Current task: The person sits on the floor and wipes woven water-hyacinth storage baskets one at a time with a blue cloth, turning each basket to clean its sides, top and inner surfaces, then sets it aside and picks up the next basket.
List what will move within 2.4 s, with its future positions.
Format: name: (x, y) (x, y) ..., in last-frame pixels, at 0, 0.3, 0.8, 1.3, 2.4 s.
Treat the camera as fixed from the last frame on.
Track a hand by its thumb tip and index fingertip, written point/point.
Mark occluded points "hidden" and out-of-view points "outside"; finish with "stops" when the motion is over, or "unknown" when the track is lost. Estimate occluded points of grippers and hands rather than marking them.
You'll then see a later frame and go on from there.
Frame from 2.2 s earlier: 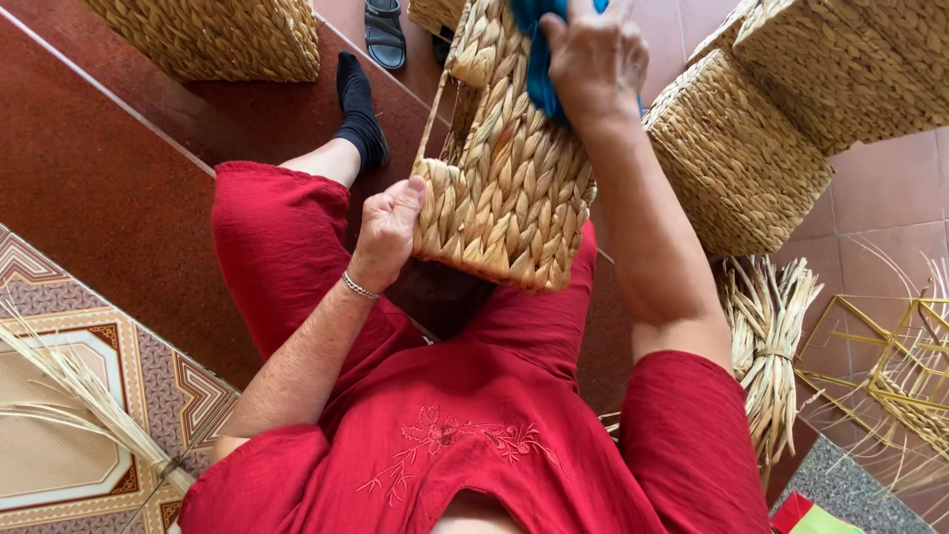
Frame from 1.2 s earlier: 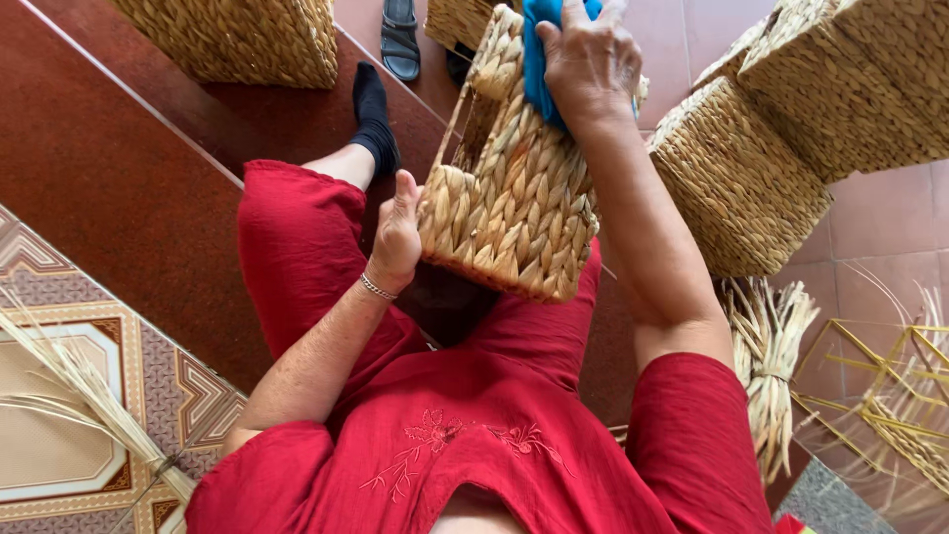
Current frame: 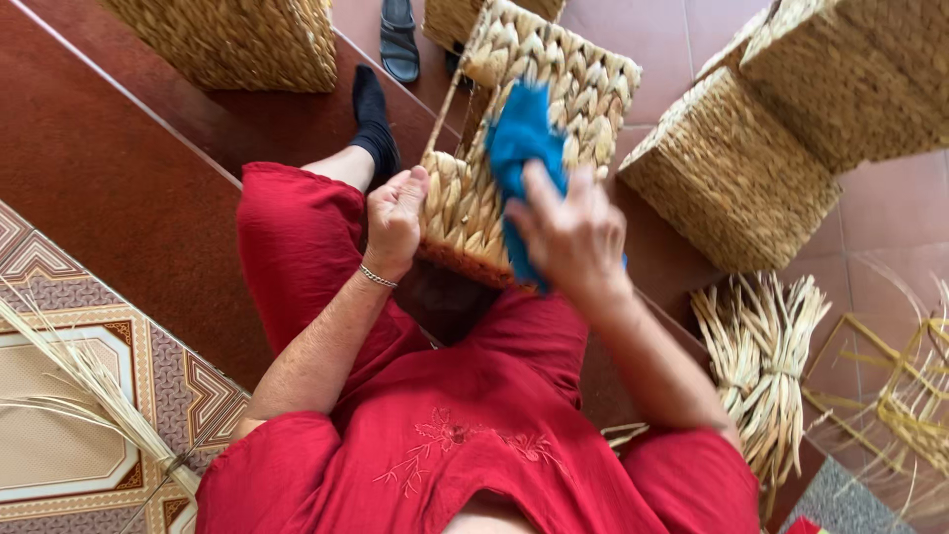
woven water-hyacinth basket: (526, 141) (517, 132) (503, 143) (514, 130) (516, 116)
blue cloth: (523, 160) (509, 178) (609, 42) (527, 191) (449, 168)
left hand: (420, 173)/(435, 190) (429, 168)/(443, 182) (414, 159)/(429, 179) (415, 151)/(434, 171) (413, 148)/(444, 156)
right hand: (512, 208)/(530, 164) (514, 213)/(523, 176) (608, 20)/outside (518, 241)/(536, 203) (463, 224)/(469, 188)

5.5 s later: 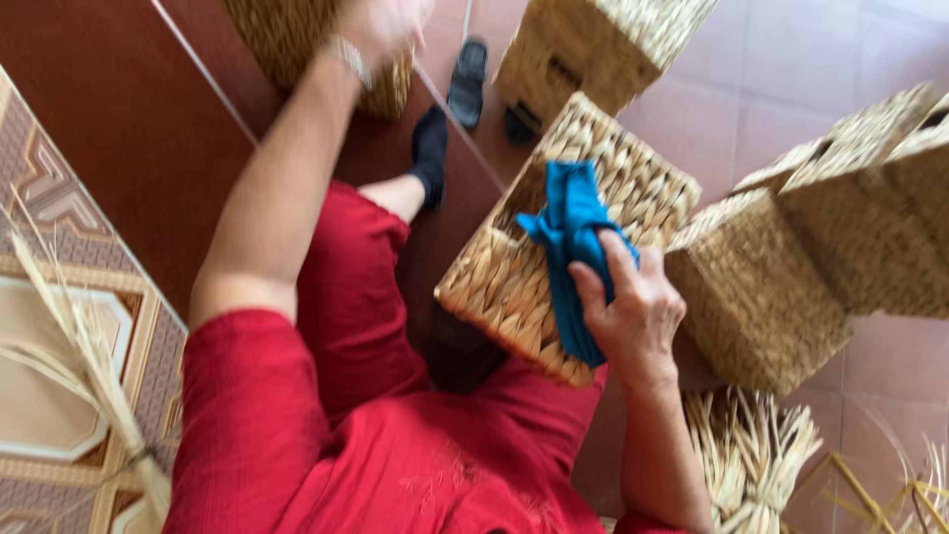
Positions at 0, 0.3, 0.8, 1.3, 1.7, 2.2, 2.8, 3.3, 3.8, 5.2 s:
woven water-hyacinth basket: (566, 237) (565, 238) (573, 241) (587, 221) (576, 242) (576, 280) (602, 259) (551, 238) (546, 246) (522, 281)
blue cloth: (575, 242) (582, 240) (576, 195) (507, 270) (580, 191) (683, 221) (742, 261) (557, 298) (463, 283) hidden
left hand: outside (484, 242)/(496, 226) (489, 243)/(498, 249) (476, 224)/(496, 245) (482, 240)/(482, 265) (476, 287)/(481, 304) (486, 247)/(488, 262) (431, 250)/(448, 240) (455, 269)/(453, 273) (442, 274)/(422, 293)
right hand: (575, 264)/(605, 229) (578, 257)/(607, 225) (577, 202)/(606, 170) (494, 331)/(519, 295) (578, 197)/(611, 170) (677, 172)/(686, 175) (768, 261)/(755, 245) (562, 318)/(578, 298) (467, 340)/(472, 296) unknown

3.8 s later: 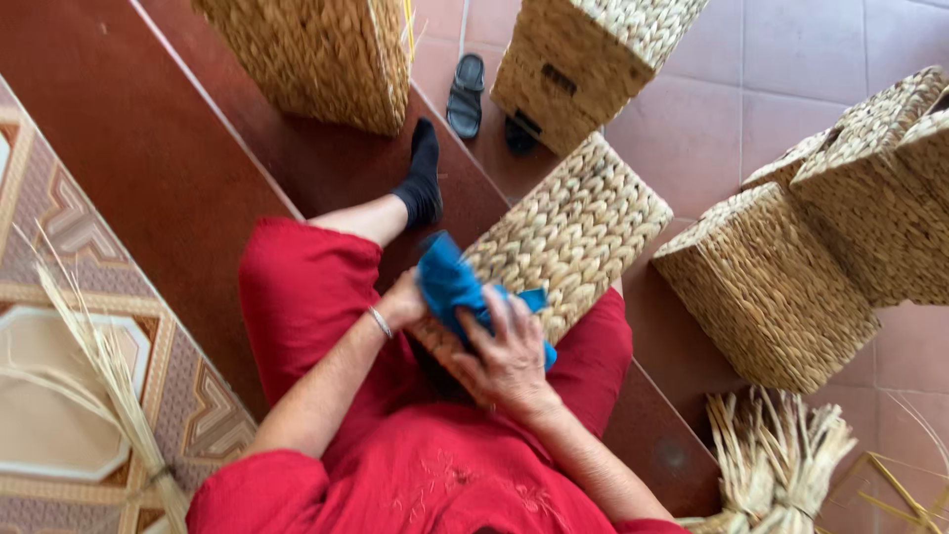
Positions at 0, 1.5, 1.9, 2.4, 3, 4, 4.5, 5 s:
woven water-hyacinth basket: (546, 252) (523, 287) (546, 283) (534, 264) (527, 227) (464, 251) (465, 254) (469, 263)
blue cloth: (460, 292) hidden (481, 303) (674, 183) (675, 154) (527, 202) (555, 191) (593, 231)
left hand: (456, 279)/(454, 283) (442, 284)/(424, 304) (439, 282)/(427, 297) (432, 283)/(429, 282) (367, 216)/(380, 205) (340, 178)/(334, 184) (343, 189)/(327, 173) (422, 231)/(366, 179)

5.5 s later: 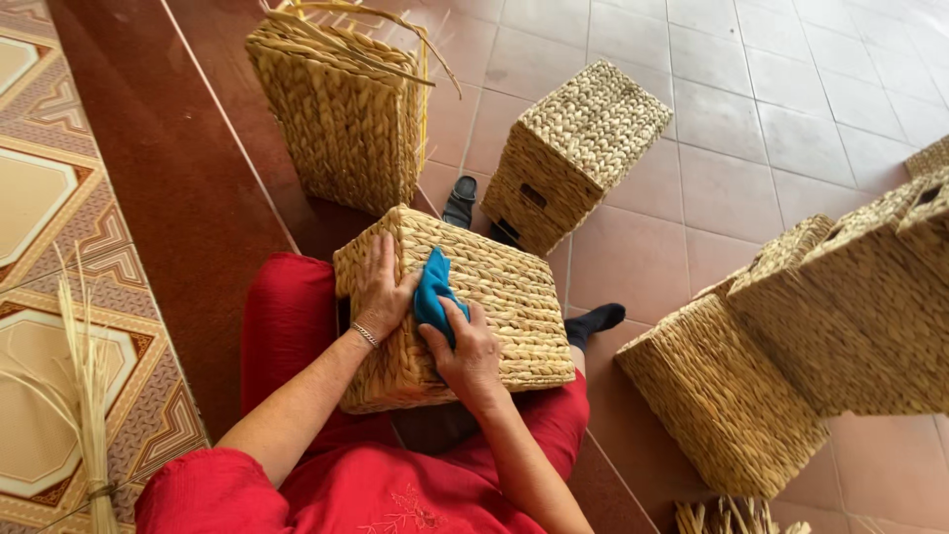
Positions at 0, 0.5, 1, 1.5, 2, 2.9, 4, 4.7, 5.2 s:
woven water-hyacinth basket: (452, 311) (450, 307) (458, 328) (454, 318) (461, 326) (450, 307) (446, 313) (450, 327) (447, 336)
blue cloth: (436, 297) (561, 325) (408, 289) (396, 273) (384, 257) (446, 318) (544, 332) (491, 305) (570, 347)
left hand: (422, 270)/(384, 228) (426, 302)/(390, 251) (382, 322)/(362, 285) (397, 341)/(372, 288) (402, 323)/(389, 285) (419, 300)/(394, 258) (416, 307)/(391, 263) (415, 305)/(391, 263) (406, 309)/(386, 267)
right hand: (432, 328)/(448, 302) (554, 325)/(567, 322) (411, 338)/(433, 305) unknown

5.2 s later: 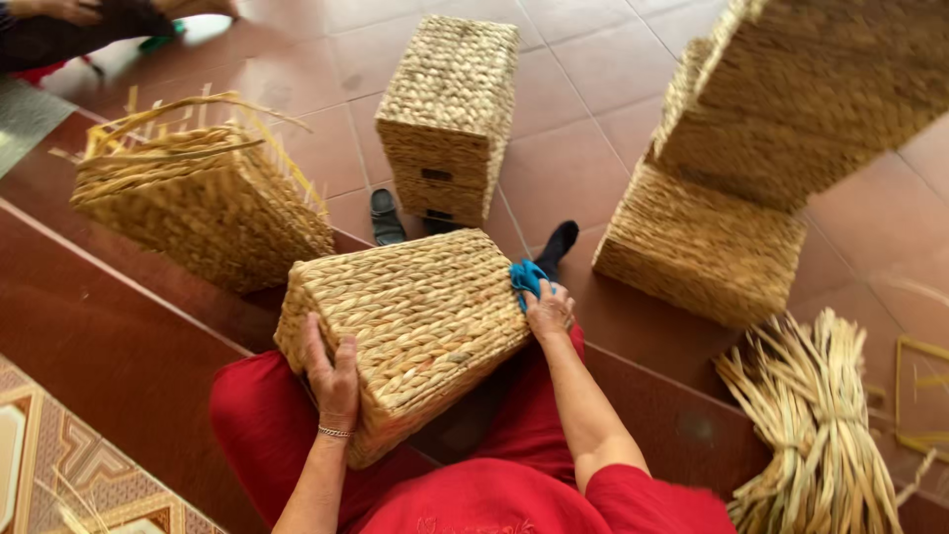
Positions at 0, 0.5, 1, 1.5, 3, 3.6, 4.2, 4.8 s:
woven water-hyacinth basket: (403, 338) (402, 340) (412, 332) (395, 332) (392, 323) (398, 314) (395, 309) (391, 301)
blue cloth: (528, 280) (485, 300) (336, 322) (512, 262) (493, 253) (433, 288) (517, 265) (382, 312)
left hand: (348, 338)/(313, 312) (343, 347)/(308, 320) (348, 344)/(322, 320) (373, 340)/(318, 309) (363, 343)/(312, 311) (360, 333)/(317, 307) (362, 317)/(319, 292) (358, 304)/(312, 281)
right hand: (519, 288)/(538, 275) (480, 321)/(495, 303) (370, 345)/(364, 308) (508, 276)/(525, 257) (486, 264)/(501, 253) (445, 312)/(450, 288) (508, 272)/(528, 256) (407, 338)/(407, 312)

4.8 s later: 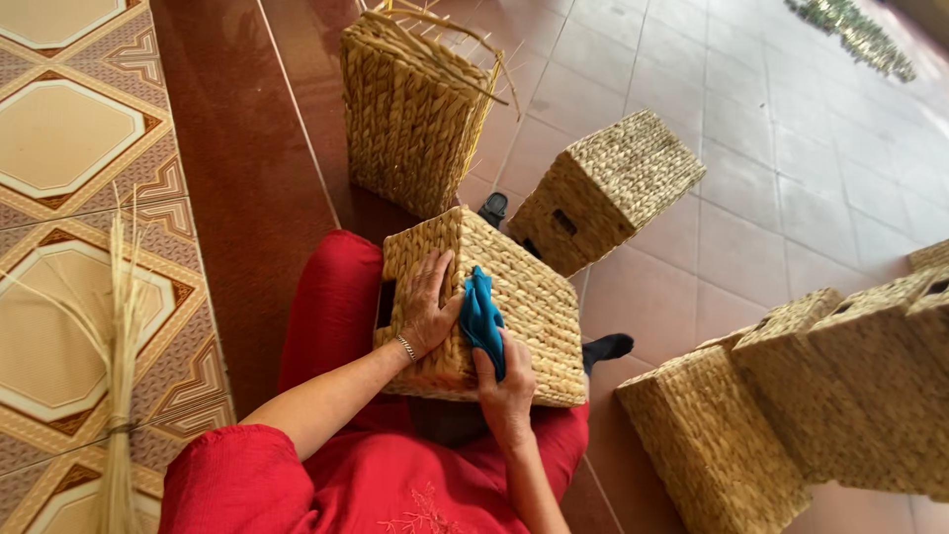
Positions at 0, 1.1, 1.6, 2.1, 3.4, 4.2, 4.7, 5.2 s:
woven water-hyacinth basket: (482, 309) (465, 332) stops
blue cloth: (482, 316) (556, 346) (539, 341) (515, 351) (508, 312) (516, 294) (492, 329) (482, 324)
left hand: (464, 293)/(448, 248) (530, 385)/(530, 317) (502, 370)/(506, 337) (489, 364)/(495, 352) (519, 318)/(501, 301) (488, 298)/(490, 300) (446, 334)/(435, 314) (448, 352)/(463, 344)
right hand: (484, 351)/(500, 332) (596, 368)/(556, 337) (577, 369)/(544, 331) (566, 367)/(542, 336) (539, 320)/(536, 301) (582, 332)/(567, 310) (548, 367)/(558, 364) (534, 334)/(539, 343)

